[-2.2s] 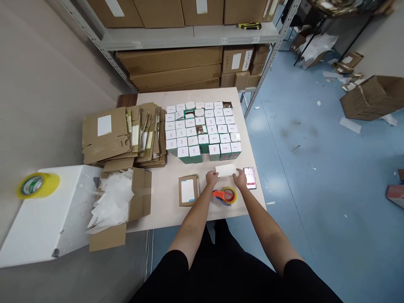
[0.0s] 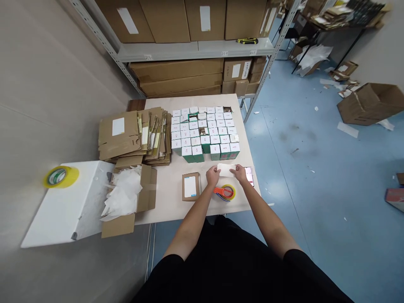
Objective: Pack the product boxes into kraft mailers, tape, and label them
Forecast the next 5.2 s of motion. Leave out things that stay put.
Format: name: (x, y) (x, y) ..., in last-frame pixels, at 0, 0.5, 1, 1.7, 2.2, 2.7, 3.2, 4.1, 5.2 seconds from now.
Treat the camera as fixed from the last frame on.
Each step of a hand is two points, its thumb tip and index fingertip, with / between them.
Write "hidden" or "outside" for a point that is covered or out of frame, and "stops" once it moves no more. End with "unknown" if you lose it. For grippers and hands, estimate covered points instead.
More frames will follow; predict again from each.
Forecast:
left hand: (220, 170)/(219, 169) (219, 170)/(219, 170) (227, 173)/(227, 165) (227, 168)/(225, 169) (225, 173)/(222, 173) (223, 168)/(222, 169) (226, 164)/(227, 168) (200, 176)/(199, 175) (202, 177)/(196, 169)
right hand: (229, 169)/(233, 169) (229, 168)/(233, 166) (228, 170)/(230, 164) (233, 169)/(230, 170) (235, 168)/(236, 168) (249, 168)/(250, 169) (239, 173)/(240, 171) (212, 180)/(213, 182) (210, 180)/(211, 182)

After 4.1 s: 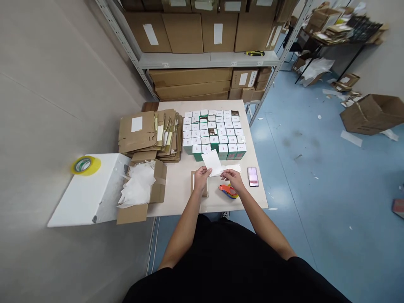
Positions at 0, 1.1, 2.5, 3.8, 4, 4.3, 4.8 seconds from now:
white adhesive label: (212, 162) (217, 166) (207, 174) (188, 170) (176, 174) (170, 178) (165, 179)
white label backing paper: hidden hidden hidden (155, 171) (143, 178) (135, 184) hidden
left hand: (212, 168)/(210, 168) (213, 169)/(207, 162) (206, 173)/(207, 175) (150, 174)/(156, 178) (140, 179)/(146, 183) (132, 184)/(138, 190) (158, 183)/(157, 184)
right hand: (223, 172)/(223, 174) (221, 171)/(221, 174) (208, 174)/(210, 175) (190, 168)/(193, 165) (178, 170)/(182, 172) (171, 175)/(176, 174) (169, 175)/(171, 181)

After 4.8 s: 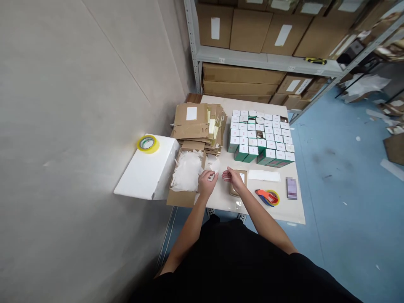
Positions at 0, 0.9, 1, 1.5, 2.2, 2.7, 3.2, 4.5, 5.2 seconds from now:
small kraft mailer box: (238, 183) (238, 183) (238, 183) (239, 181) (238, 181) (233, 181) (231, 176) (212, 197) outside
white adhesive label: (220, 171) (244, 171) (243, 174) (238, 180) (238, 180) (232, 179) (231, 175) (211, 196) outside
left hand: (218, 174)/(216, 174) (240, 176)/(236, 176) (239, 178)/(236, 177) (235, 185)/(234, 184) (237, 186)/(235, 180) (234, 184)/(231, 179) unknown
right hand: (227, 168)/(225, 174) (247, 177)/(248, 176) (246, 179)/(248, 175) (243, 187)/(245, 183) (242, 188)/(247, 186) (242, 188)/(240, 186) (236, 183)/(234, 180) (227, 201)/(223, 194) outside

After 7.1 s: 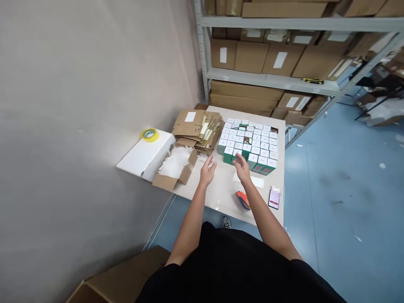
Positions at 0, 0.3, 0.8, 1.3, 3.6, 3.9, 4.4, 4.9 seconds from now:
orange and blue tape dispenser: (243, 199) (243, 199) (243, 199) (243, 199) (236, 182) (232, 180) (226, 162) (187, 150)
left hand: (215, 161)/(212, 155) (219, 154)/(218, 148) (213, 145)/(214, 140) (221, 150)/(222, 147) (234, 171)/(233, 174) (222, 160)/(225, 163) (196, 154)/(196, 140) (152, 149)/(152, 140)
right hand: (233, 160)/(234, 153) (237, 154)/(240, 149) (229, 146)/(234, 142) (233, 152)/(238, 150) (233, 189)/(236, 179) (228, 184)/(231, 180) (220, 166)/(225, 162) (177, 154)/(183, 153)

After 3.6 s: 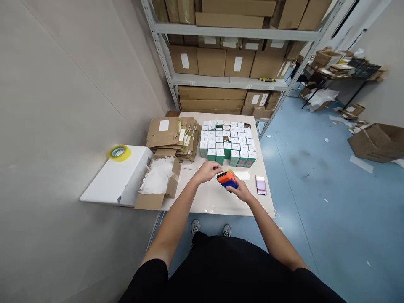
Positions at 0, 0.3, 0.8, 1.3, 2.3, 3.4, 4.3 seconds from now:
orange and blue tape dispenser: (227, 179) (224, 179) (215, 163) (172, 160) (116, 178) (115, 173) (115, 173)
left hand: (224, 169)/(224, 172) (211, 161)/(214, 164) (184, 161)/(181, 147) (130, 167)/(128, 157) (89, 182)/(85, 174) (198, 148)/(199, 140) (208, 157)/(204, 153)
right hand: (226, 187)/(227, 177) (221, 183)/(222, 179) (209, 168)/(213, 163) (161, 167)/(167, 164) (117, 173)/(116, 166) (222, 152)/(226, 146) (219, 149)/(220, 144)

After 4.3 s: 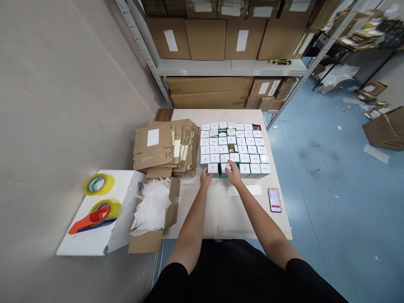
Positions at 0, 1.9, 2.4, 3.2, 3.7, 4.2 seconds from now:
green and white product box: (213, 169) (215, 207) (216, 210) stops
left hand: (212, 173)/(207, 167) (214, 212)/(215, 199) (214, 217)/(216, 205) (213, 217)/(216, 208) (215, 217)/(217, 209) (211, 200)/(208, 193)

